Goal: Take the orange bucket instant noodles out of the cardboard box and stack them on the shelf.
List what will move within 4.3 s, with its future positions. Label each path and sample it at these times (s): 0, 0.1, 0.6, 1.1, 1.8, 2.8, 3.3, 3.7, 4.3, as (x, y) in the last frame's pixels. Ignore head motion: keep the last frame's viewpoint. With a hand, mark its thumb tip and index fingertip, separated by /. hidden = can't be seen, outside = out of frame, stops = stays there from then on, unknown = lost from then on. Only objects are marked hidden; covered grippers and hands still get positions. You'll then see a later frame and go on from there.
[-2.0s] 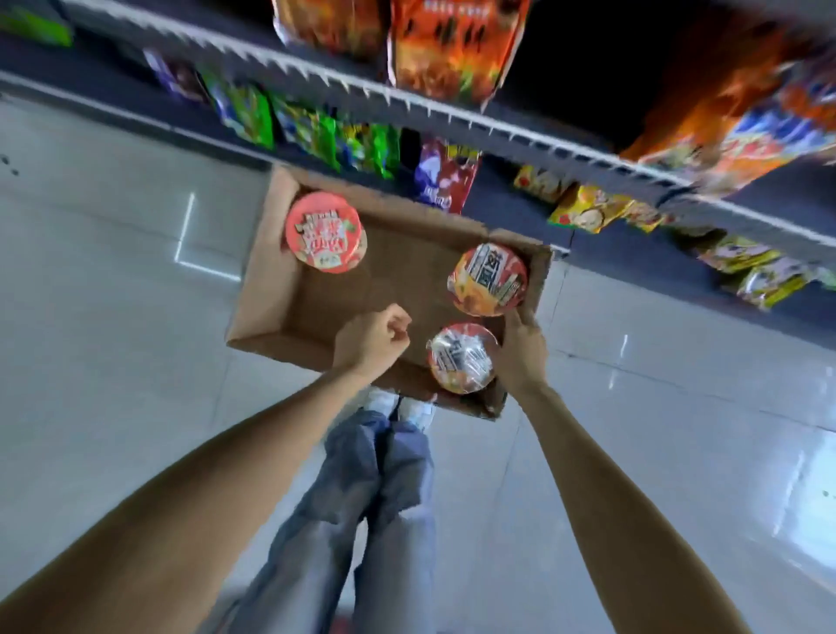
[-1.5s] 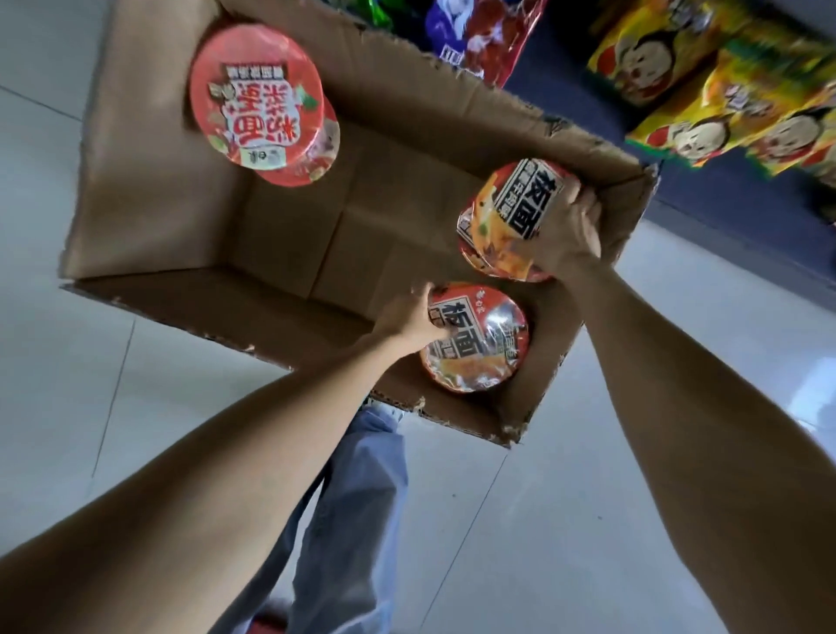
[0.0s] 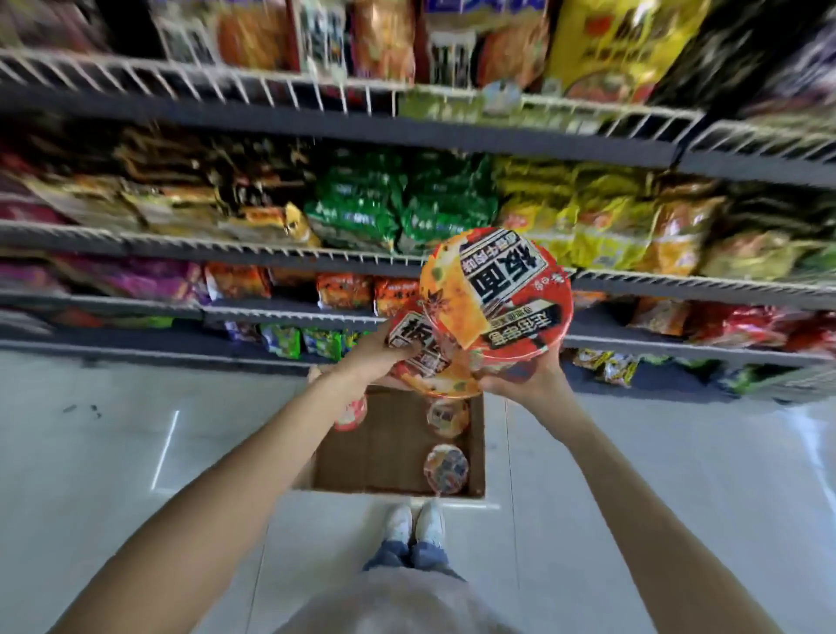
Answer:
red instant noodle bucket: (496, 298) (503, 270) hidden hidden outside hidden hidden hidden hidden
red instant noodle bucket: (431, 357) (431, 332) outside hidden outside hidden hidden hidden hidden
left hand: (424, 350)/(412, 326) (434, 323)/(419, 299) unknown
right hand: (473, 383)/(523, 309) (473, 356)/(530, 280) unknown

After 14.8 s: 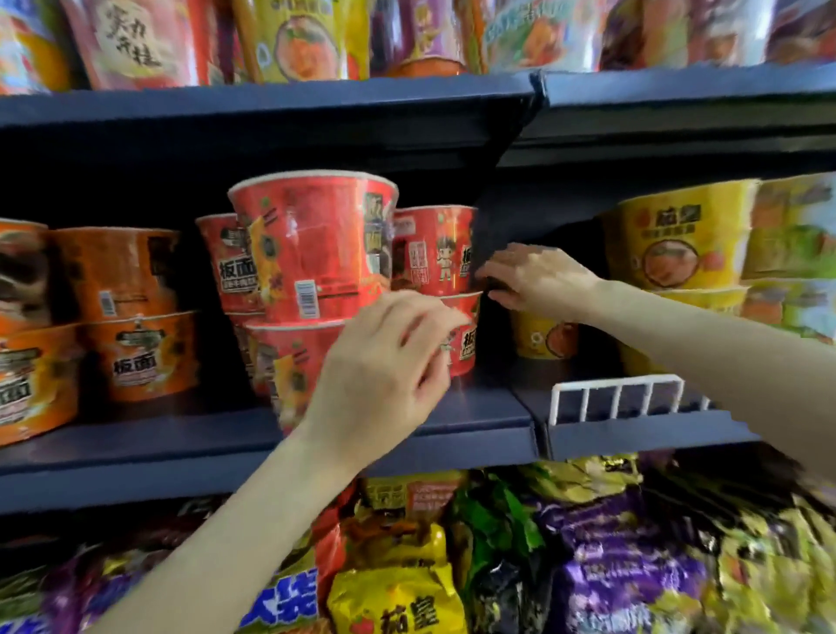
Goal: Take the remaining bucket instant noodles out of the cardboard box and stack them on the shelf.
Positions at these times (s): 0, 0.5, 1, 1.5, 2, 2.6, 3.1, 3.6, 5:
red instant noodle bucket: (317, 246) (317, 246) (317, 246) (317, 246) (317, 246) (317, 246) (366, 237) (411, 238) (435, 239)
red instant noodle bucket: (303, 370) (303, 370) (303, 370) (303, 370) (303, 370) (303, 370) (375, 371) (418, 364) (437, 363)
red instant noodle bucket: (435, 250) (442, 248) (442, 249) (440, 251) (436, 250) (377, 255) stops
red instant noodle bucket: (460, 333) (462, 335) (445, 332) (446, 334) (439, 334) (419, 329) stops
left hand: (439, 343)/(454, 311) (476, 337)/(455, 279) (432, 326)/(423, 275) (463, 319)/(418, 249) (434, 317)/(413, 258) (330, 322)/(305, 273) (355, 324)/(315, 278) (382, 325)/(361, 281) (381, 339)/(364, 307)
right hand: (492, 294)/(480, 269) (493, 314)/(470, 282) (480, 320)/(454, 286) (457, 300)/(455, 214) (470, 303)/(452, 227) (441, 311)/(431, 259) (383, 361)/(440, 261) (514, 343)/(507, 268) (456, 301)/(478, 281)

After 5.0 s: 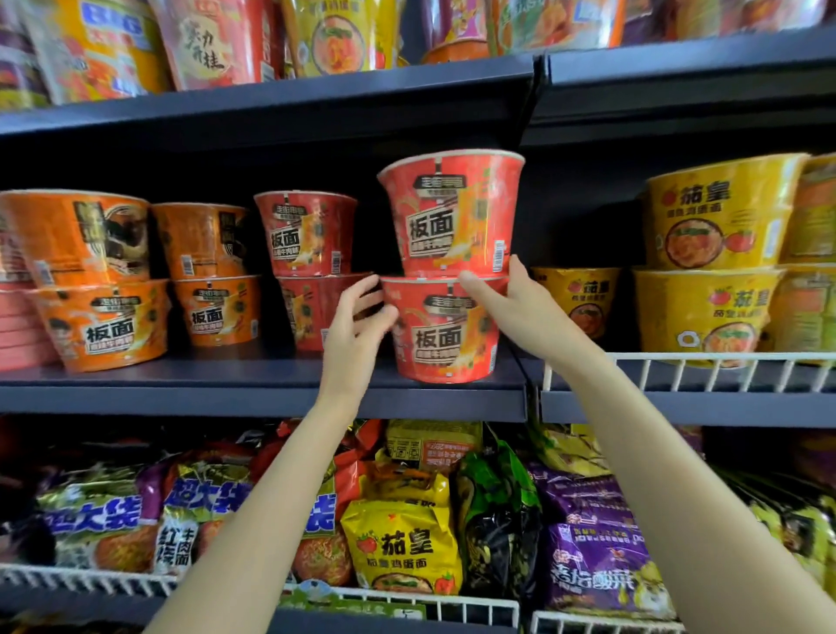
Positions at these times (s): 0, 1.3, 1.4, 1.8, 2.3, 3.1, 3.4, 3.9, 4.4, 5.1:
red instant noodle bucket: (444, 328) (461, 325) stops
left hand: (390, 301)/(379, 272) (478, 325)/(405, 261) (475, 324)/(403, 260) (462, 327)/(398, 260) (440, 316)/(394, 261) (290, 303)/(259, 259) (268, 321)/(261, 257) (263, 281)/(259, 248) (257, 260)/(244, 237) (290, 243)/(291, 217)
right hand: (457, 270)/(490, 255) (448, 241)/(531, 172) (446, 242)/(530, 173) (434, 243)/(529, 171) (453, 242)/(484, 195) (301, 314)/(356, 262) (294, 311)/(362, 258) (284, 327)/(352, 266) (252, 337)/(358, 262) (272, 341)/(364, 255)

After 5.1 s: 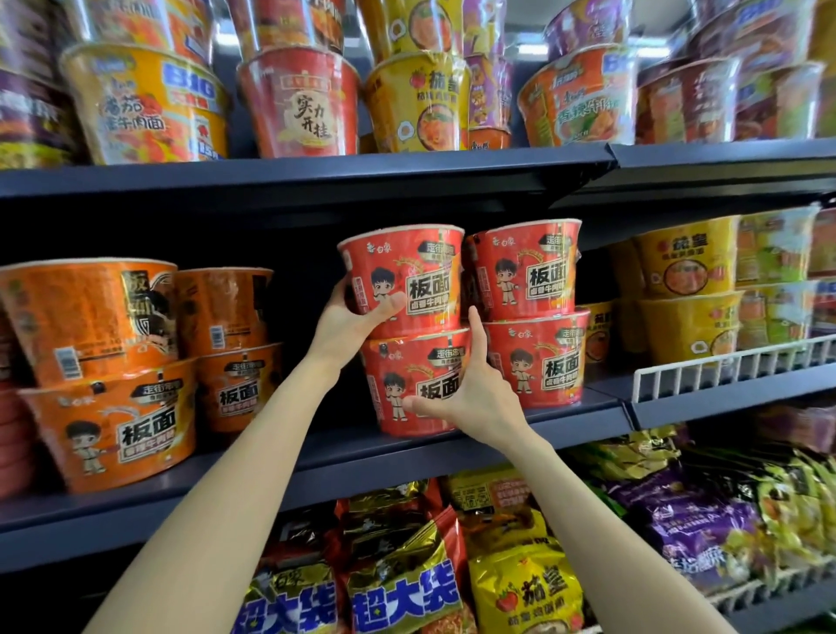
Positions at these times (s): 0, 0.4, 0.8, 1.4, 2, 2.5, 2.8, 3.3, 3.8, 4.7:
orange instant noodle bucket: (223, 310) (223, 310) (223, 310) (223, 310) (223, 310) (229, 307) (241, 305) (222, 304) (238, 301) (250, 297)
orange instant noodle bucket: (239, 387) (239, 387) (239, 387) (239, 387) (239, 387) (241, 390) (261, 396) (248, 412) (262, 407) (258, 409)
left hand: (404, 299)/(371, 275) (407, 299)/(378, 278) (404, 305)/(372, 281) (149, 392)/(136, 356) (115, 449)/(31, 371) (116, 450)/(31, 369) (114, 451)/(29, 371) (135, 390)/(114, 337) (225, 333)/(197, 298) (223, 327)/(220, 295)
right hand: (399, 400)/(475, 304) (401, 399)/(477, 307) (391, 399)/(470, 311) (303, 396)/(323, 323) (194, 382)/(215, 335) (193, 375)/(265, 307) (233, 389)/(303, 301) (220, 407)/(319, 313) (237, 426)/(331, 332) (278, 326)/(303, 284)

